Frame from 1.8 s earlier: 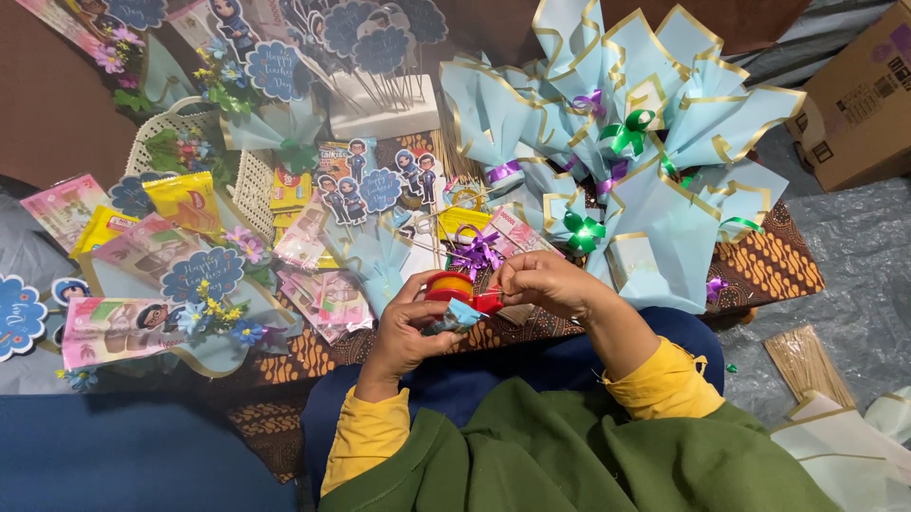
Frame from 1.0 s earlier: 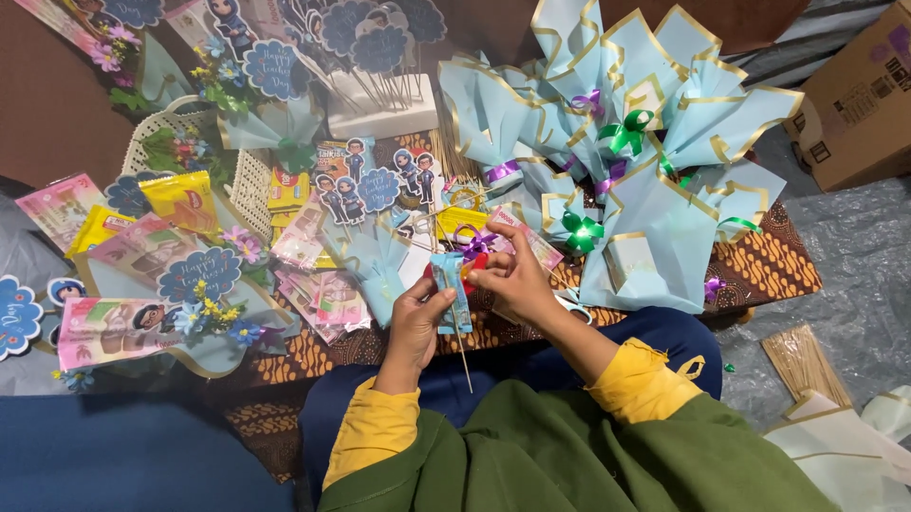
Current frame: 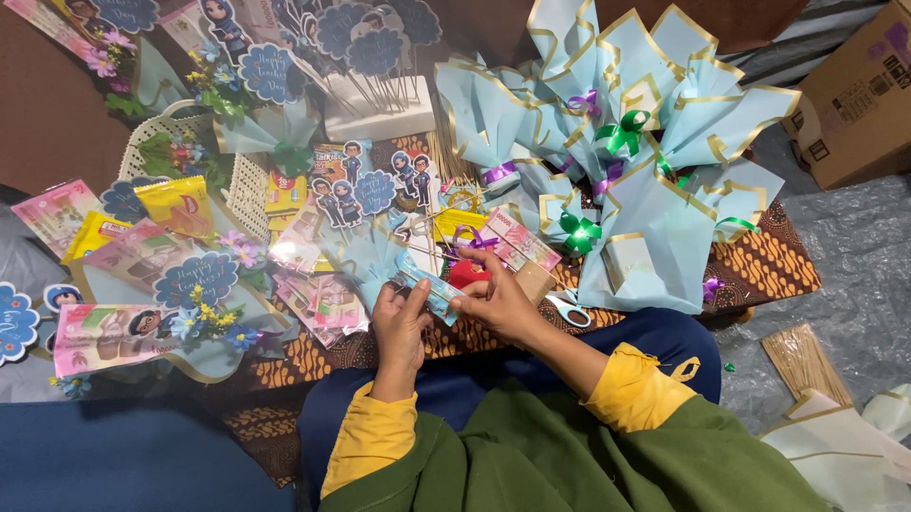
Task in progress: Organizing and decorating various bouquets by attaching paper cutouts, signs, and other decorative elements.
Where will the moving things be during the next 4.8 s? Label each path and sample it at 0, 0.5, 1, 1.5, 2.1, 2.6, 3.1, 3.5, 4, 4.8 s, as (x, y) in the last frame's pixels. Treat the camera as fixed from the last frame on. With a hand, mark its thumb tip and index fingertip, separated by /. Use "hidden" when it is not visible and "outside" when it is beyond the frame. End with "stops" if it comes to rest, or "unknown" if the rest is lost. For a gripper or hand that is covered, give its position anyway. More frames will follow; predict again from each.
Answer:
blue snack packet on a skewer: (430, 289) (439, 276) (449, 278) (462, 281) (470, 277) (459, 271) (454, 276) (455, 276) (457, 275) (446, 268)
left hand: (432, 276)/(413, 286) (450, 293)/(420, 271) (459, 299)/(432, 268) (472, 307)/(450, 272) (474, 306)/(461, 272) (467, 298)/(447, 275) (455, 291)/(445, 279) (458, 292)/(448, 280) (464, 295)/(450, 280) (460, 289)/(433, 281)
right hand: (453, 305)/(465, 248) (456, 302)/(485, 240) (479, 271)/(476, 262) (470, 292)/(467, 242) (479, 290)/(488, 235) (461, 289)/(471, 281) (466, 289)/(470, 289) (471, 287)/(473, 290) (469, 284)/(467, 275) (454, 310)/(463, 295)

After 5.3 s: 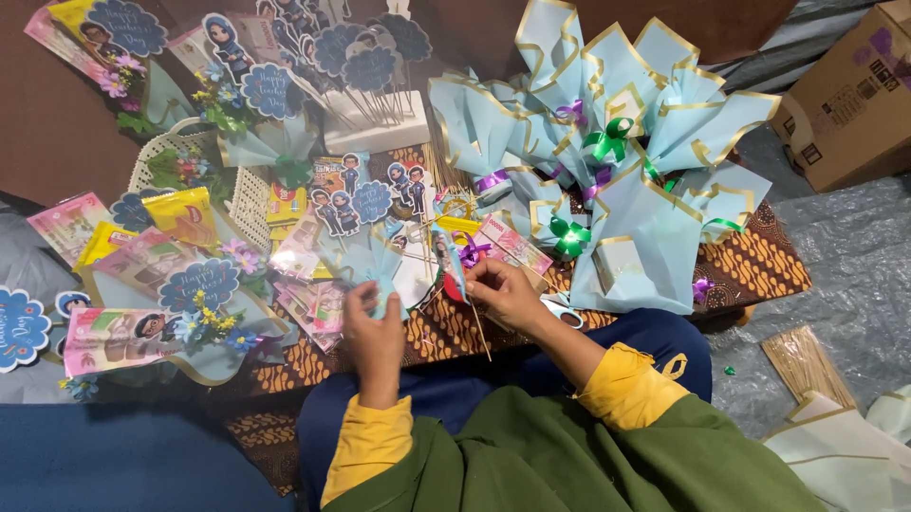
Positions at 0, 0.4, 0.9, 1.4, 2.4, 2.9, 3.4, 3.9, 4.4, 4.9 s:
blue snack packet on a skewer: (450, 265) (477, 249) (489, 238) (535, 181) (438, 225) (437, 233) (431, 247) (421, 264) (403, 270) (434, 243)
blue paper bouquet with teacher cutouts: (367, 265) (364, 266) (383, 261) (421, 253) (446, 289) (441, 290) (438, 302) (444, 305) (444, 313) (448, 302)
left hand: (394, 296)/(374, 284) (391, 308)/(341, 277) (397, 310)/(348, 272) (435, 319)/(408, 290) (463, 325)/(436, 291) (455, 326)/(433, 289) (418, 298)/(395, 292) (437, 290)/(427, 291) (428, 287)/(425, 289) (490, 352)/(397, 271)
right hand: (462, 289)/(463, 283) (475, 276)/(479, 262) (477, 261)/(489, 254) (498, 214)/(508, 211) (460, 239)/(440, 239) (460, 247)/(433, 244) (445, 259)/(425, 256) (446, 251)/(421, 239) (403, 295)/(390, 250) (436, 245)/(421, 177)

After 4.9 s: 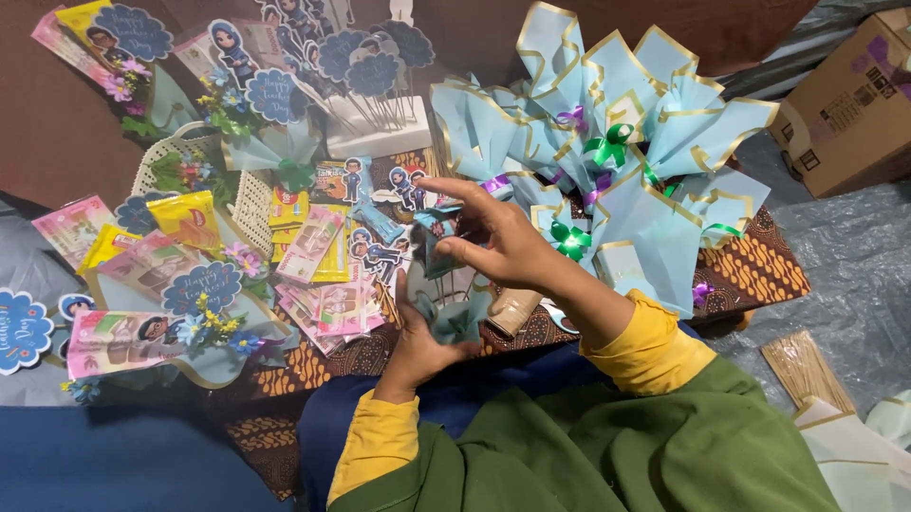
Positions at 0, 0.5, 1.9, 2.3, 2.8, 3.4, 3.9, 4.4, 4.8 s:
blue snack packet on a skewer: (437, 239) (457, 234) (457, 294) (453, 278) (443, 240) (431, 225) (423, 236) (426, 226) (388, 212)
blue paper bouquet with teacher cutouts: (450, 299) (459, 301) (441, 312) (441, 308) (454, 294) (446, 289) (446, 292) (446, 286) (409, 264)
left hand: (490, 350)/(399, 268) (468, 341)/(456, 328) (449, 321)/(440, 277) (453, 319)/(447, 285) (461, 328)/(453, 298) (459, 326)/(439, 292) (464, 328)/(440, 288) (462, 325)/(439, 286) (458, 304)/(426, 272)
right hand: (439, 242)/(425, 174) (465, 232)/(446, 195) (470, 306)/(445, 273) (462, 287)/(438, 254) (452, 252)/(430, 212) (437, 230)/(420, 183) (426, 244)/(409, 202) (448, 205)/(410, 177) (416, 268)/(416, 254)

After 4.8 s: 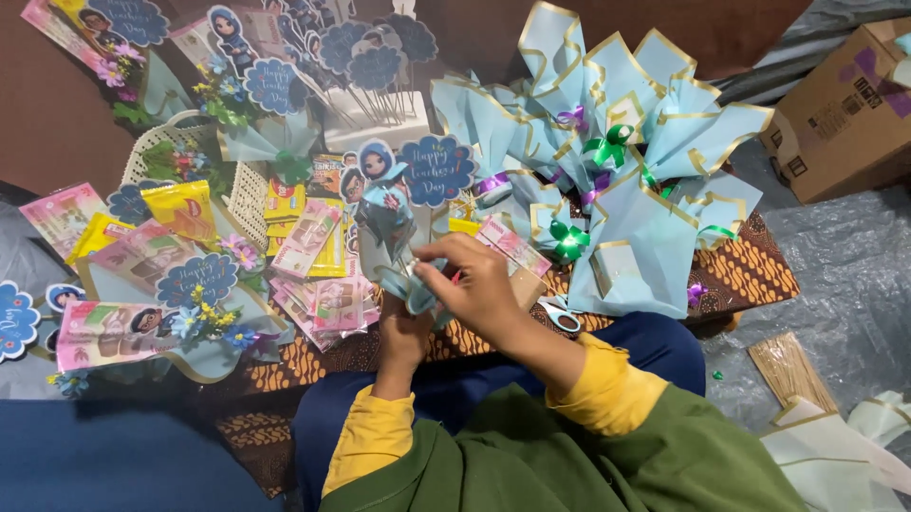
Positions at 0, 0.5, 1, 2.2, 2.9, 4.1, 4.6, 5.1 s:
blue snack packet on a skewer: (387, 210) (388, 230) (387, 258) (403, 252) (403, 248) (403, 240) (401, 241) (424, 229)
blue paper bouquet with teacher cutouts: (406, 263) (396, 264) (401, 274) (425, 286) (427, 289) (426, 287) (426, 286) (421, 271)
left hand: (454, 304)/(422, 271) (461, 304)/(432, 271) (452, 304)/(427, 271) (461, 323)/(440, 289) (454, 324)/(435, 292) (453, 320)/(434, 289) (453, 318)/(432, 288) (443, 306)/(405, 276)
right hand: (414, 267)/(414, 253) (399, 270)/(405, 276) (412, 286)/(412, 294) (416, 256)/(410, 235) (404, 257)/(409, 214) (402, 245)/(397, 211) (399, 251)/(393, 221) (462, 231)/(444, 198)

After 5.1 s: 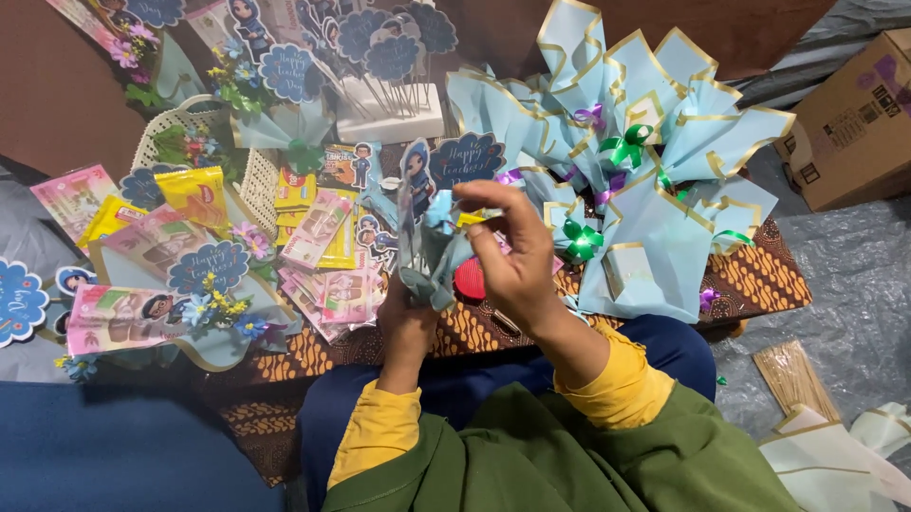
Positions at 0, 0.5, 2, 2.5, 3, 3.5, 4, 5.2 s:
blue snack packet on a skewer: (440, 216) (439, 234) hidden (381, 248) (403, 242) (408, 247) (401, 248) (214, 244)
blue paper bouquet with teacher cutouts: (430, 260) (422, 256) (417, 242) (409, 263) (403, 268) (410, 270) (411, 268) (292, 257)
left hand: (451, 296)/(414, 265) (433, 283)/(395, 259) (432, 286)/(401, 257) (459, 300)/(424, 269) (451, 314)/(441, 290) (428, 337)/(420, 312) (439, 302)/(429, 270) (336, 267)/(311, 279)
right hand: (478, 220)/(462, 185) (448, 210)/(448, 207) (431, 240)/(422, 265) (454, 246)/(449, 211) (415, 256)/(409, 240) (418, 254)/(418, 217) (400, 260)/(412, 192) (472, 214)/(467, 205)

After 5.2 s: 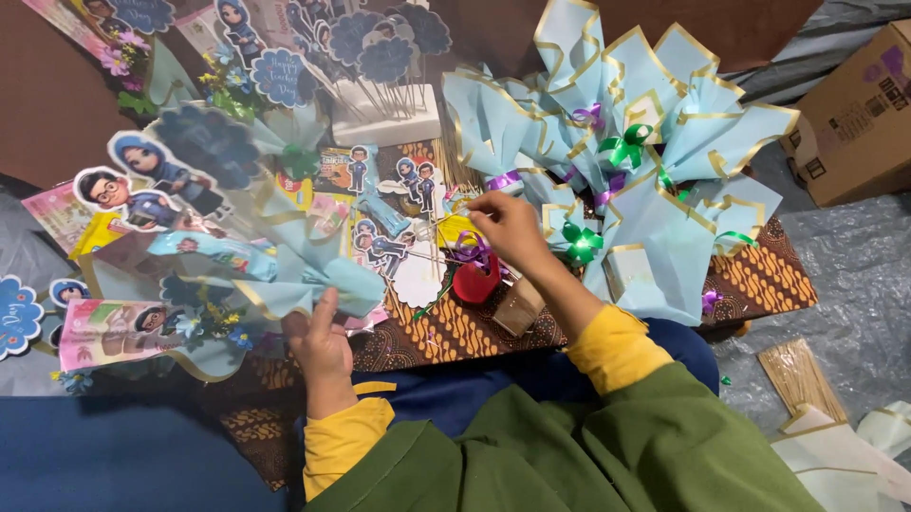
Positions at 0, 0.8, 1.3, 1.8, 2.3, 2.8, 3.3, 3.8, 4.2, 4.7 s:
blue snack packet on a skewer: (214, 252) (224, 253) (217, 245) (301, 234) (358, 232) stops
blue paper bouquet with teacher cutouts: (292, 263) (298, 258) (294, 253) (352, 257) (386, 269) stops
blue snack packet: (384, 215) (356, 200) (367, 202) (378, 203) (482, 216) (406, 268) (436, 289) (432, 285) (431, 283) (420, 301)
wooden skewer: hidden hidden hidden hidden hidden hidden hidden (518, 260) (478, 326) (470, 328)
left hand: (336, 273)/(312, 285) (340, 279)/(314, 263) (330, 274)/(310, 255) (376, 284)/(351, 289) (393, 293)/(340, 255) (429, 286)/(421, 283) (449, 288)/(448, 285) (435, 285)/(431, 273) (441, 294)/(429, 272) (408, 282)/(415, 268)
right hand: (474, 216)/(469, 207) (383, 208)/(380, 204) (386, 196)/(384, 187) (401, 224)/(400, 197) (493, 226)/(507, 196) (424, 301)/(427, 274) (491, 196)/(500, 195) (543, 284)/(548, 284) (505, 374)/(500, 370) (496, 366)/(497, 366)

